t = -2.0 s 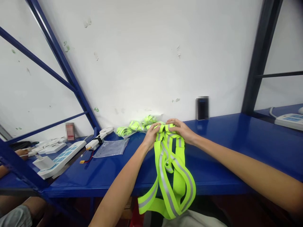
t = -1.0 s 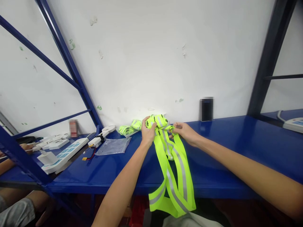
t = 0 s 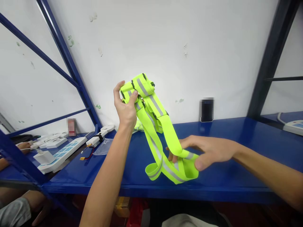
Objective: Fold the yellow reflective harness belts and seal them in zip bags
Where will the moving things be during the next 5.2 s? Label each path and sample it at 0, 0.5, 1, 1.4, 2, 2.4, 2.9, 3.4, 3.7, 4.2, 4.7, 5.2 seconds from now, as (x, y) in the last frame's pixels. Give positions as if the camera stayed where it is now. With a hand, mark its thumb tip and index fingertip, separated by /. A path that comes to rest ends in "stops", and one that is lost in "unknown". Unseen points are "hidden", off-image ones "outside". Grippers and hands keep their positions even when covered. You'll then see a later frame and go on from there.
yellow reflective harness belt: (155, 123) (150, 122) (150, 128) (166, 148) (166, 156) (172, 160) (176, 157) (173, 154) (170, 151) (168, 152) (168, 150) (169, 148)
left hand: (137, 90)/(123, 81) (126, 101)/(116, 99) (136, 101)/(128, 95) (161, 115)/(158, 108) (157, 122)/(165, 122) (160, 125)/(161, 121) (165, 128)/(167, 121) (165, 129)/(164, 122) (164, 130)/(159, 123) (171, 135)/(164, 125) (169, 137)/(164, 123) (167, 130)/(167, 124)
right hand: (189, 167)/(174, 162) (193, 141)/(188, 138) (184, 154)/(184, 151) (168, 120)/(161, 108) (169, 129)/(167, 122) (174, 124)/(171, 123) (173, 125)/(175, 114) (170, 126)/(168, 124) (171, 129)/(172, 121) (171, 133)/(170, 120) (171, 127)/(171, 121) (173, 129)/(174, 120)

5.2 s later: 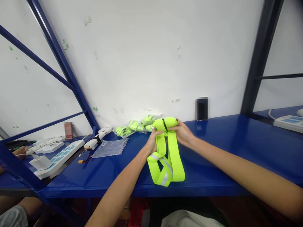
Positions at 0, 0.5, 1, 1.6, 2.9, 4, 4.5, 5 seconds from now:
yellow reflective harness belt: (167, 148) (166, 148) (163, 144) (164, 142) (166, 135) (162, 147) (159, 154) (165, 141)
left hand: (164, 131)/(164, 124) (160, 127)/(161, 123) (158, 133)/(161, 125) (154, 122)/(159, 121) (159, 132)/(159, 130) (160, 129)/(164, 137) (165, 137)/(163, 143) (127, 134)/(124, 140)
right hand: (169, 129)/(170, 121) (169, 129)/(165, 122) (168, 139)/(162, 126) (165, 134)/(164, 125) (176, 137)/(164, 129) (167, 153)/(157, 132) (167, 157)/(153, 151) (168, 142)/(161, 138)

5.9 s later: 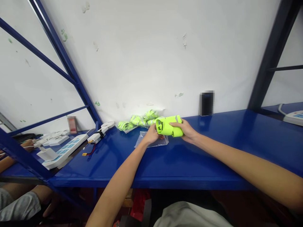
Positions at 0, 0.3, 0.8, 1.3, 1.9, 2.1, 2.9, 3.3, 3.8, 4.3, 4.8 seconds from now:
yellow reflective harness belt: (169, 126) (170, 128) (173, 127) (171, 128) (171, 129) (172, 131) (171, 130) (171, 129) (169, 130) (166, 136) (159, 140)
clear zip bag: (151, 139) (146, 134) (147, 134) (147, 140) (149, 140) (150, 140) (159, 132) (158, 132) (160, 131) (164, 136) (163, 137)
left hand: (164, 131)/(165, 128) (157, 126)/(157, 124) (168, 136)/(168, 128) (172, 141)/(161, 117) (174, 137)/(166, 117) (175, 140)/(169, 120) (168, 140)/(165, 120) (175, 141)/(168, 119) (176, 141)/(169, 119) (177, 146)/(173, 125) (168, 127)/(169, 117)
right hand: (170, 124)/(170, 120) (171, 127)/(173, 121) (172, 125)/(175, 121) (171, 127)/(172, 121) (170, 131)/(170, 123) (171, 133)/(169, 124) (170, 128)/(171, 119) (171, 127)/(170, 120) (170, 126)/(165, 119) (168, 136)/(165, 131) (167, 131)/(167, 132)

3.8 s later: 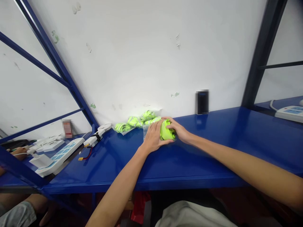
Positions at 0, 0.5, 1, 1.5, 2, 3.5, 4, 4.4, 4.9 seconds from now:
yellow reflective harness belt: (166, 131) (163, 137) (156, 141) (151, 144) stops
clear zip bag: (156, 132) (160, 137) (159, 139) (155, 140) (155, 140) (156, 140) (156, 141) (155, 139) (153, 138)
left hand: (173, 141)/(165, 120) (174, 146)/(170, 125) (165, 127)/(166, 118) (162, 125)/(159, 129) (162, 123)/(161, 125) (162, 125)/(161, 130) (163, 126)/(162, 129) (162, 125)/(161, 128) (158, 122)/(158, 124)
right hand: (167, 126)/(162, 119) (165, 137)/(162, 132) (164, 132)/(164, 133) (163, 135)/(165, 136) (163, 132)/(163, 133) (163, 131)/(164, 134) (163, 128)/(164, 132) (163, 133)/(166, 136) (165, 130)/(165, 132)

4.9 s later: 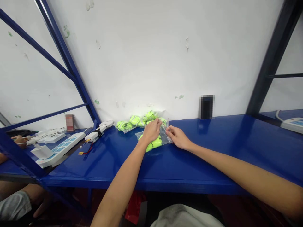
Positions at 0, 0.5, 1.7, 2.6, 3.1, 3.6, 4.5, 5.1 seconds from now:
left hand: (161, 123)/(161, 125) (159, 121)/(159, 123) (163, 123)/(163, 125) stops

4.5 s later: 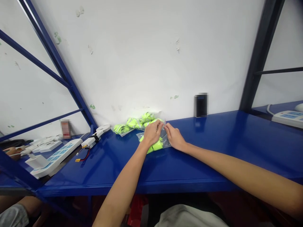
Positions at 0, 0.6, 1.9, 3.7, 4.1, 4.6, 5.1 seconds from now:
yellow reflective harness belt: (153, 145) (151, 144) (151, 139) (179, 119) stops
clear zip bag: (156, 139) (155, 139) (155, 136) hidden (107, 150) stops
bagged yellow harness belt: (147, 117) (147, 117) (147, 117) (147, 117) (147, 117) (147, 112) (160, 136)
left hand: (163, 124)/(162, 128) (161, 124)/(161, 127) (160, 128)/(157, 134) unknown
right hand: (165, 128)/(165, 132) (167, 129)/(167, 133) (169, 131)/(170, 134) (182, 117)/(187, 113) (174, 114)/(174, 105) (153, 105)/(153, 107) (161, 133)/(167, 136)

